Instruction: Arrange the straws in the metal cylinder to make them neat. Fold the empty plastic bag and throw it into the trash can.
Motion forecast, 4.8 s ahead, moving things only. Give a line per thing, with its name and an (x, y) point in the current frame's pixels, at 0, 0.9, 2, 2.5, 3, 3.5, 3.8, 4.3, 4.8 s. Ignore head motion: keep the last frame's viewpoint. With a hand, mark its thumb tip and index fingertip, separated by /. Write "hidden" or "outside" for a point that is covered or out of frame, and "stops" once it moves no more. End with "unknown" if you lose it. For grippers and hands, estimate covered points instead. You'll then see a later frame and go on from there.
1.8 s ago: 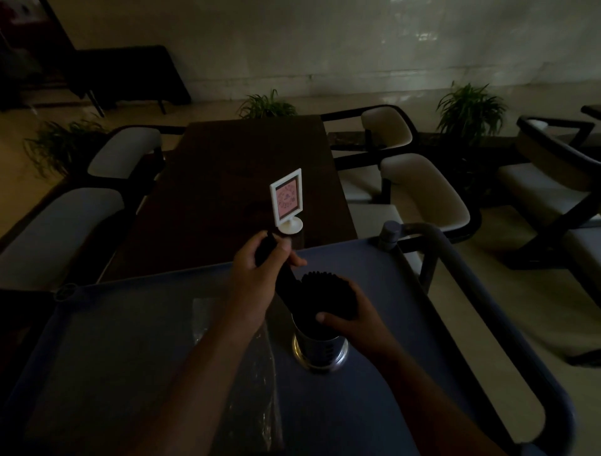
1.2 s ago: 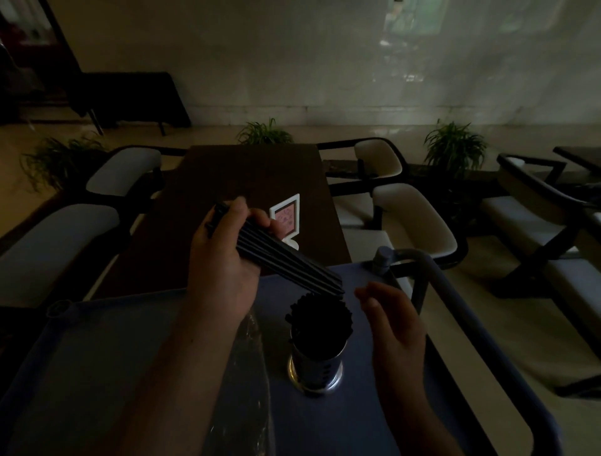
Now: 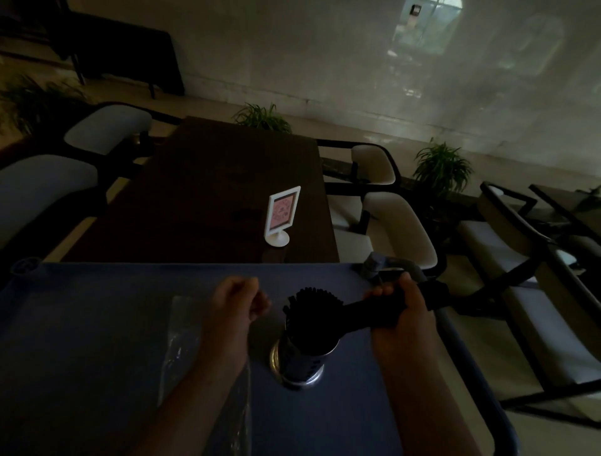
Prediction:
small bunch of black straws: (385, 308) (345, 317) hidden hidden hidden hidden hidden hidden hidden
perforated metal cylinder of straws: (303, 350) (306, 348) (308, 348) (310, 348) (317, 341) (323, 335) (328, 330) (310, 326) (310, 326)
clear plastic bag: (193, 367) (193, 367) (193, 367) (193, 367) (193, 367) (193, 367) (193, 367) (193, 367) (210, 380)
left hand: (255, 282)/(258, 289) (310, 366)/(311, 311) (315, 367)/(304, 310) (308, 369)/(300, 314) (314, 361)/(297, 311) (318, 356)/(299, 294) (313, 347)/(292, 299) (183, 390)/(183, 382) (175, 388)/(170, 391)
right hand: (396, 274)/(391, 278) (324, 309)/(340, 291) (327, 293)/(323, 279) (348, 301)/(338, 287) (303, 351)/(325, 296) (305, 344)/(326, 297) (313, 338)/(327, 300) (266, 383)/(266, 383) (246, 375)/(240, 383)

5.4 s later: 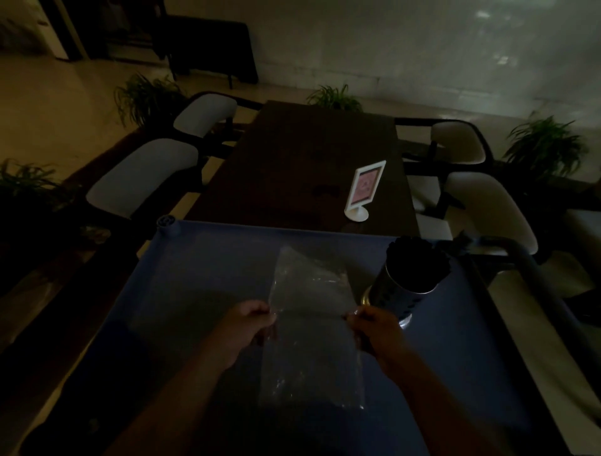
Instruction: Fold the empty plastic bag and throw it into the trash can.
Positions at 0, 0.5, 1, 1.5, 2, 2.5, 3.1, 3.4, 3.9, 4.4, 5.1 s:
clear plastic bag: (312, 329) (329, 284) (331, 310) (332, 291) (332, 298) (341, 309) (330, 313) (337, 328) (335, 299) (344, 310) (337, 320)
left hand: (275, 317)/(276, 318) (280, 295)/(291, 289) (287, 269)/(296, 277) (296, 275)/(294, 236) (295, 287)/(299, 295) (295, 288)/(304, 280) (296, 285)/(308, 284) (334, 325)/(341, 312) (340, 298)/(332, 273) (326, 298)/(337, 292) (322, 300)/(330, 295)
right hand: (347, 320)/(345, 321) (375, 289)/(366, 283) (379, 277)/(366, 284) (360, 289)/(358, 281) (366, 288)/(365, 295) (389, 293)/(375, 284) (368, 287)/(364, 279) (374, 253)/(351, 256) (358, 289)/(343, 287) (352, 305)/(354, 311) (377, 312)/(375, 308)

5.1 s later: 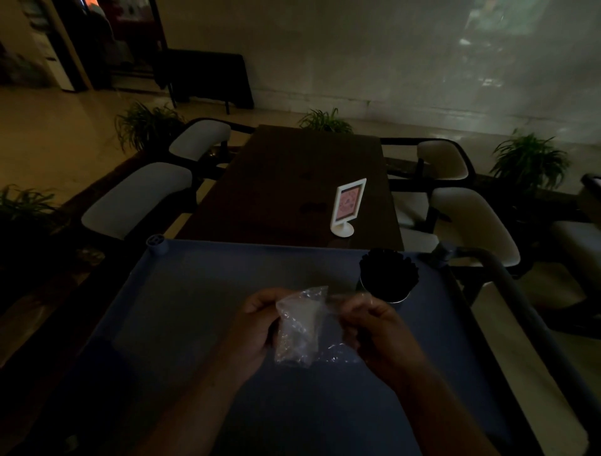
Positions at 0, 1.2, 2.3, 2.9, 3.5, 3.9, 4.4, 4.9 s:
clear plastic bag: (304, 326) (306, 291) (315, 309) (316, 311) (296, 320) (206, 390) outside outside
left hand: (291, 307)/(298, 302) (295, 305)/(294, 294) (305, 312)/(311, 309) (311, 313)/(313, 312) (288, 322)/(289, 316) (197, 388)/(197, 387) outside outside
right hand: (343, 317)/(339, 314) (288, 324)/(305, 295) (322, 323)/(322, 315) (322, 324)/(321, 319) (307, 330)/(301, 330) (222, 399)/(220, 387) outside outside

